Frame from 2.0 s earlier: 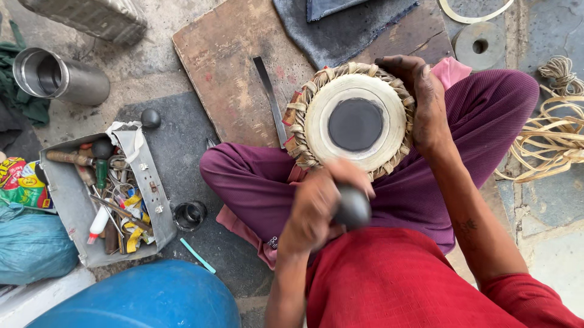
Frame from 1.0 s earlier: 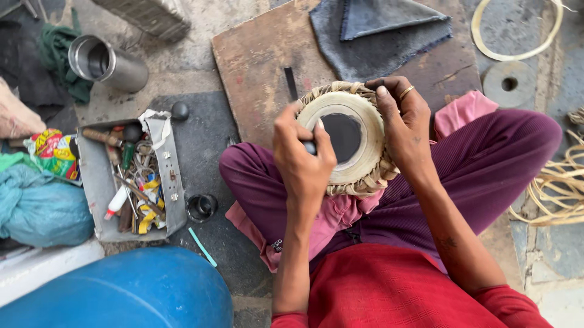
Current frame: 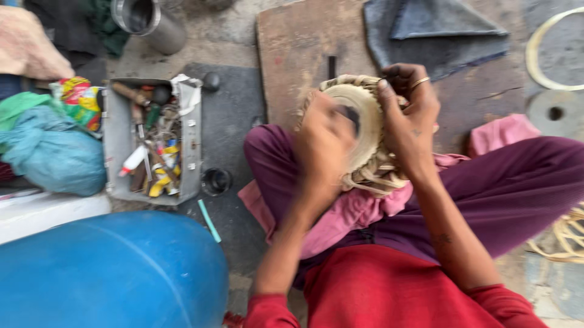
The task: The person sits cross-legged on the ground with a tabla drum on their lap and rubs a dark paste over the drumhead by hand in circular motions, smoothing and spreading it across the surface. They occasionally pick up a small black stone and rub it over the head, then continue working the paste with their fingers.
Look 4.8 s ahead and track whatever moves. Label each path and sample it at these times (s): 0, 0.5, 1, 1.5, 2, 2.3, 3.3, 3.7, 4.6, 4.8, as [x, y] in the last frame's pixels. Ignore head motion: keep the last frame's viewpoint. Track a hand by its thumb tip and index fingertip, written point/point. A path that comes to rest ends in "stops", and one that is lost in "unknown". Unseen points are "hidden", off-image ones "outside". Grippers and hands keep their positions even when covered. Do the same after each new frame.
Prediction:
tabla drum: [358, 134] [352, 136] [347, 133] [358, 134] [355, 136] [359, 136] [353, 138] [353, 131] [379, 132] [398, 140]
left hand: [333, 111]/[332, 108] [307, 102]/[304, 101] [342, 98]/[344, 97] [352, 87]/[337, 82] [326, 57]/[318, 54] [330, 46]/[318, 42] [358, 66]/[338, 41] [396, 84]/[393, 70] [418, 89]/[415, 79] [401, 61]/[399, 46]
right hand: [384, 86]/[388, 75] [385, 86]/[396, 71] [384, 88]/[396, 74] [382, 91]/[393, 74] [408, 91]/[420, 77] [433, 90]/[431, 89] [431, 94]/[433, 89] [454, 94]/[447, 91] [490, 122]/[484, 117] [502, 126]/[495, 120]

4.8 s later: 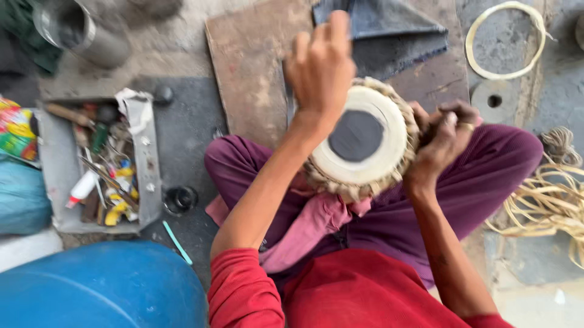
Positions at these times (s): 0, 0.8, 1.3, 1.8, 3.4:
tabla drum: [358, 138] [369, 142] [369, 142] [369, 142] [401, 126]
smooth black polishing stone: hidden [413, 158] [428, 205] [416, 221] hidden
left hand: [352, 60]/[348, 45] [311, 171]/[299, 166] [427, 223]/[418, 193] [405, 241]/[396, 209] [402, 158]/[407, 125]
right hand: [451, 117]/[445, 111] [425, 131]/[436, 118] [477, 160]/[457, 137] [489, 185]/[497, 174] [456, 91]/[470, 61]

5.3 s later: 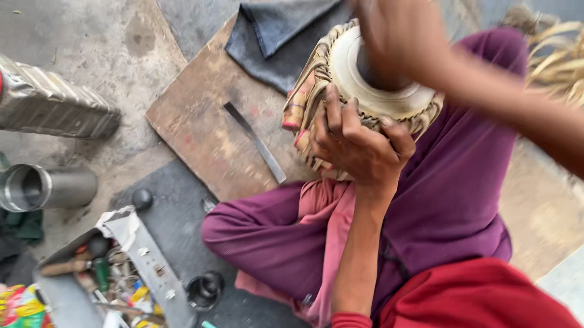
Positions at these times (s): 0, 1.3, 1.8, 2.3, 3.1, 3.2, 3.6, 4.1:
tabla drum: [363, 96] [363, 96] [369, 95] [372, 88] [372, 91] [371, 92] [375, 86] [380, 87]
left hand: [384, 113]/[354, 97] [392, 106]/[363, 96] [388, 104]/[357, 95] [379, 103]/[355, 97] [379, 98]/[356, 98] [379, 97]/[355, 97] [378, 104]/[343, 101] [367, 115]/[346, 113]

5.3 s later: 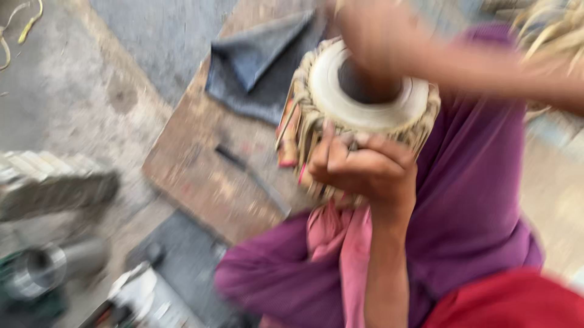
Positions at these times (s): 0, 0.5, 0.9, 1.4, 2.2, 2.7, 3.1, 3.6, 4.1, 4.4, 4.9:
tabla drum: [360, 111] [342, 124] [366, 113] [369, 109] [363, 107] [359, 116] [367, 113] [360, 118] [334, 160] [328, 154] [337, 157]
smooth black polishing stone: hidden hidden hidden hidden hidden hidden hidden hidden hidden [307, 198] [323, 210]
left hand: [364, 134]/[344, 132] [368, 126]/[355, 127] [375, 126]/[362, 127] [380, 129]/[362, 126] [377, 130]/[364, 126] [377, 127]/[363, 130] [377, 143]/[354, 147] [371, 171]/[350, 180] [344, 191]/[297, 212] [330, 168]/[281, 179] [268, 199]/[313, 178]
right hand: [343, 63]/[343, 55] [328, 61]/[342, 52] [348, 41]/[376, 44] [360, 53]/[361, 34] [318, 13]/[348, 31] [310, 23]/[326, 36] [309, 28]/[325, 47] [281, 71]/[310, 82] [231, 111]/[246, 106] [349, 15]/[303, 28] [345, 21]/[331, 43]

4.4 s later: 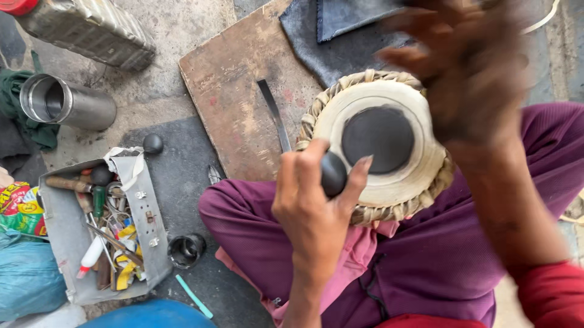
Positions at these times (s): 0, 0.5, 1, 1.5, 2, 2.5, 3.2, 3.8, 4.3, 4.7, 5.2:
tabla drum: [376, 146] [366, 153] [367, 153] [368, 151] [339, 155] [330, 158] [340, 151] [355, 154] [353, 150] [342, 155] [346, 151]
smooth black polishing stone: [332, 174] [350, 194] [316, 174] [324, 138] hidden hidden hidden hidden hidden hidden hidden
left hand: [369, 160]/[319, 144] [308, 156]/[355, 160] [339, 139]/[318, 161] [352, 97]/[328, 125] [320, 82]/[316, 75] [332, 96]/[329, 97] [394, 72]/[395, 79] [363, 52]/[365, 58] [331, 68]/[332, 73] [349, 97]/[349, 101] [325, 90]/[326, 93]
right hand: [494, 22]/[432, 9] [462, 27]/[431, 42] [455, 33]/[431, 46] [436, 76]/[400, 74] [378, 73]/[355, 74] [350, 110]/[330, 89] [397, 82]/[380, 74] [405, 83]/[384, 75] [406, 77]/[389, 73] [411, 88]/[384, 81] [397, 74]/[381, 81]

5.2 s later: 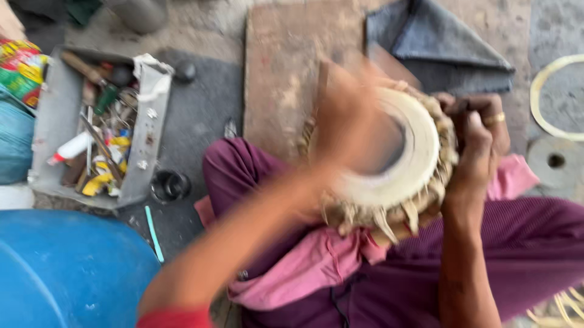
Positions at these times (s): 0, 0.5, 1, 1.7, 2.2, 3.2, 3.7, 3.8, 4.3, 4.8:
tabla drum: [383, 162] [388, 162] [383, 160] [368, 147] [375, 153] [416, 170] [425, 175] [426, 176] [418, 184] [419, 179]
smooth black polishing stone: hidden hidden hidden hidden hidden hidden [480, 210] [480, 215] [487, 187] [503, 184]
left hand: [407, 94]/[406, 97] [401, 97]/[400, 101] [403, 100]/[402, 102] [425, 115]/[423, 116] [427, 118]/[425, 119] [540, 197]/[525, 191] [363, 160]/[352, 127] [369, 150]/[363, 119] [364, 204]/[341, 193] [429, 286]/[446, 246]
right hand: [468, 114]/[448, 114] [482, 115]/[464, 113] [474, 111]/[460, 112] [476, 115]/[457, 111] [488, 113]/[464, 110] [550, 110]/[519, 105] [527, 162]/[554, 137] [535, 166]/[549, 137] [551, 145]/[569, 125] [573, 136]/outside

